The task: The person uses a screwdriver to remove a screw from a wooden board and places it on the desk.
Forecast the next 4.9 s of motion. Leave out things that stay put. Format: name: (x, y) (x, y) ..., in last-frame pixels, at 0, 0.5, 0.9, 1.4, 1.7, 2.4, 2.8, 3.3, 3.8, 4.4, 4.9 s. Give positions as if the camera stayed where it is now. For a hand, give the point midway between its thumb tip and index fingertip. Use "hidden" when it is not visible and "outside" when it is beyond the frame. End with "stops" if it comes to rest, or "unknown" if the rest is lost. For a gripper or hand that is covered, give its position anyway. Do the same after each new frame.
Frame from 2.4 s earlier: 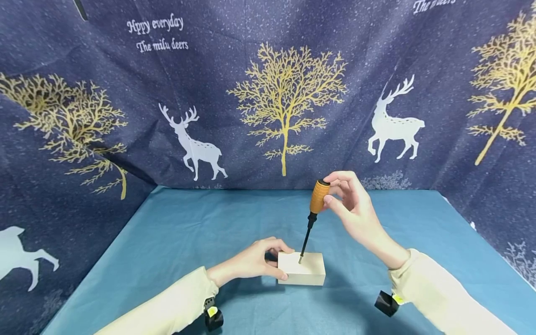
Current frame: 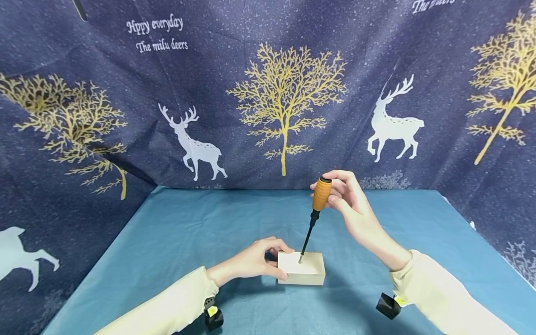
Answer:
orange-handled screwdriver: (316, 213) (317, 212) (318, 211) (318, 213) (319, 212) (320, 211) (322, 208) (333, 207) (351, 211) (358, 221) (364, 227)
right hand: (325, 186) (326, 183) (325, 186) (326, 187) (327, 187) (329, 184) (332, 182) (347, 191) (369, 204) (376, 217) (377, 221)

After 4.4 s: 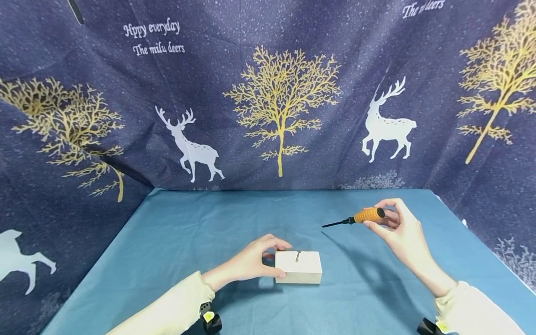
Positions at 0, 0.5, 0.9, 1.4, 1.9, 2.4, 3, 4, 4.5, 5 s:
orange-handled screwdriver: (353, 220) (359, 226) (364, 234) (366, 247) (361, 257) (359, 262) stops
left hand: (289, 262) (289, 257) (288, 255) (292, 255) (296, 255) stops
right hand: (371, 216) (372, 219) (375, 230) (375, 252) (369, 270) (366, 276) (365, 275) (365, 269) stops

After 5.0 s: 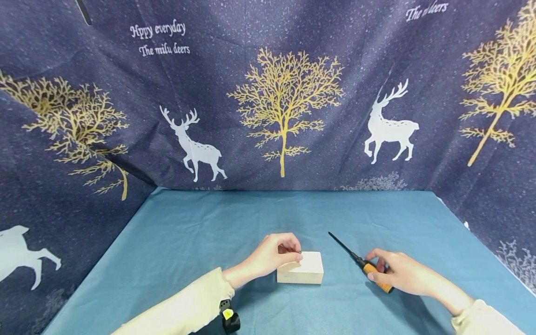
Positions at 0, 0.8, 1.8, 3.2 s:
small metal screw: (300, 255) (278, 244) (251, 245) (243, 248)
left hand: (301, 257) (278, 246) (252, 247) (241, 252)
right hand: (367, 270) (368, 268) (363, 255) (362, 251)

